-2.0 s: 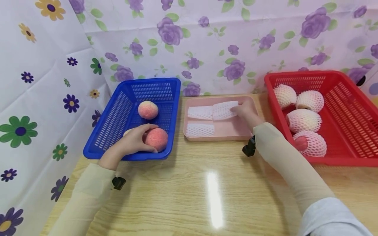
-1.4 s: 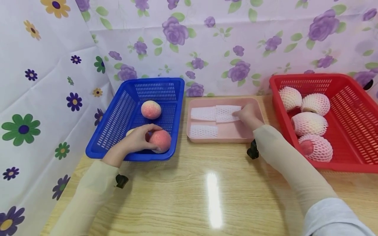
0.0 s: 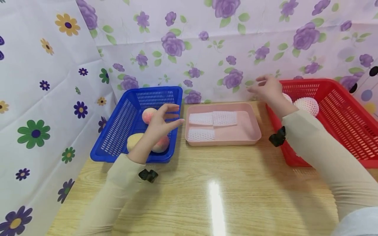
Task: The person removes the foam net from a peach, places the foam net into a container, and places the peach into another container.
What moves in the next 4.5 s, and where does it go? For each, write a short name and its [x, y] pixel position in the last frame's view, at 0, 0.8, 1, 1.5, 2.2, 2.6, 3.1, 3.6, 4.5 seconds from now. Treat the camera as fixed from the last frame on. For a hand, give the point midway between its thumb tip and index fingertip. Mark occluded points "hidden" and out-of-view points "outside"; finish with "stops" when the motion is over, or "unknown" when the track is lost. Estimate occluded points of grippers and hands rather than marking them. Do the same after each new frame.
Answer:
yellow-pink peach: [287, 99] [287, 99] [287, 99] [287, 99] [287, 99] [278, 101] [279, 102] [280, 102] [283, 101]
white foam net: [287, 99] [287, 99] [287, 99] [287, 99] [287, 99] [278, 101] [279, 102] [280, 102] [283, 101]
left hand: [179, 114] [227, 125] [240, 130] [263, 138] [281, 145] stops
right hand: [249, 84] [274, 82] [276, 87] [279, 94] [278, 99] [275, 102] [275, 107] [277, 105] [279, 101]

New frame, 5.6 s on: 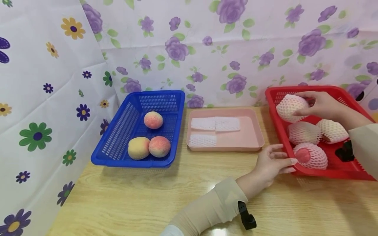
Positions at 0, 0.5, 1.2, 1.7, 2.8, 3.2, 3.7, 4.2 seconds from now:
yellow-pink peach: [292, 108] [296, 113] [304, 123] [299, 129] [269, 150] [257, 157] [241, 166] [229, 174]
white foam net: [292, 108] [296, 113] [304, 123] [299, 129] [269, 150] [257, 157] [241, 166] [229, 174]
left hand: [285, 151] [285, 151] [285, 152] [272, 147] [255, 146] [243, 153] [228, 162] [218, 171]
right hand: [289, 106] [293, 110] [302, 120] [298, 127] [266, 145] [253, 152] [237, 161] [226, 169]

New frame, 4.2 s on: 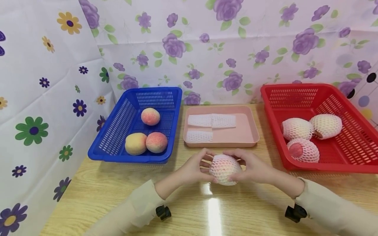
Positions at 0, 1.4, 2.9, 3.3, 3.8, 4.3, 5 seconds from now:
left hand: [214, 166] [208, 163] [219, 171] [222, 172] [218, 168] [213, 167] [214, 163]
right hand: [222, 164] [220, 168] [225, 173] [227, 174] [228, 172] [229, 171] [228, 166]

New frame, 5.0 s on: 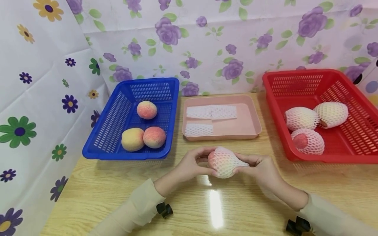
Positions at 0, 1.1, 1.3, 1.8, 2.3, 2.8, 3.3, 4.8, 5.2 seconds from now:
yellow-pink peach: [222, 162] [220, 162] [218, 160] [212, 156] [210, 156] [206, 148] [174, 123] [125, 111] [126, 117]
white foam net: [227, 163] [228, 162] [229, 161] [232, 159] [244, 156] [248, 146] [243, 125] [227, 119] [226, 126]
left hand: [215, 159] [213, 157] [211, 155] [207, 152] [204, 152] [198, 144] [167, 121] [121, 110] [123, 115]
right hand: [230, 161] [233, 161] [235, 160] [240, 156] [247, 149] [252, 137] [249, 119] [235, 112] [232, 120]

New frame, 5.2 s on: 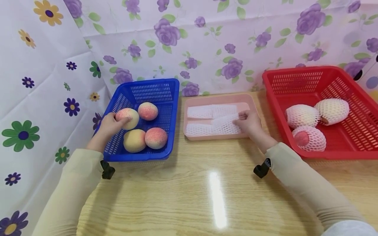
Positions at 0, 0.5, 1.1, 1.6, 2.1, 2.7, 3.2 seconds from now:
yellow-pink peach: [127, 119] [126, 121] [131, 125] [129, 125] [128, 128] stops
left hand: [124, 117] [124, 121] [129, 123] [125, 121] [122, 118] [130, 112] [144, 103]
right hand: [233, 119] [232, 123] [231, 122] [233, 119] [235, 115] [250, 103] [279, 77]

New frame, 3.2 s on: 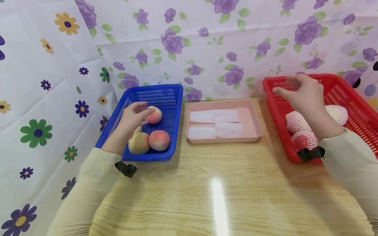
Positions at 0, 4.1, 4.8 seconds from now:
fruit in white foam net: [335, 115] hidden [319, 111]
left hand: [150, 106] [282, 136] [283, 136]

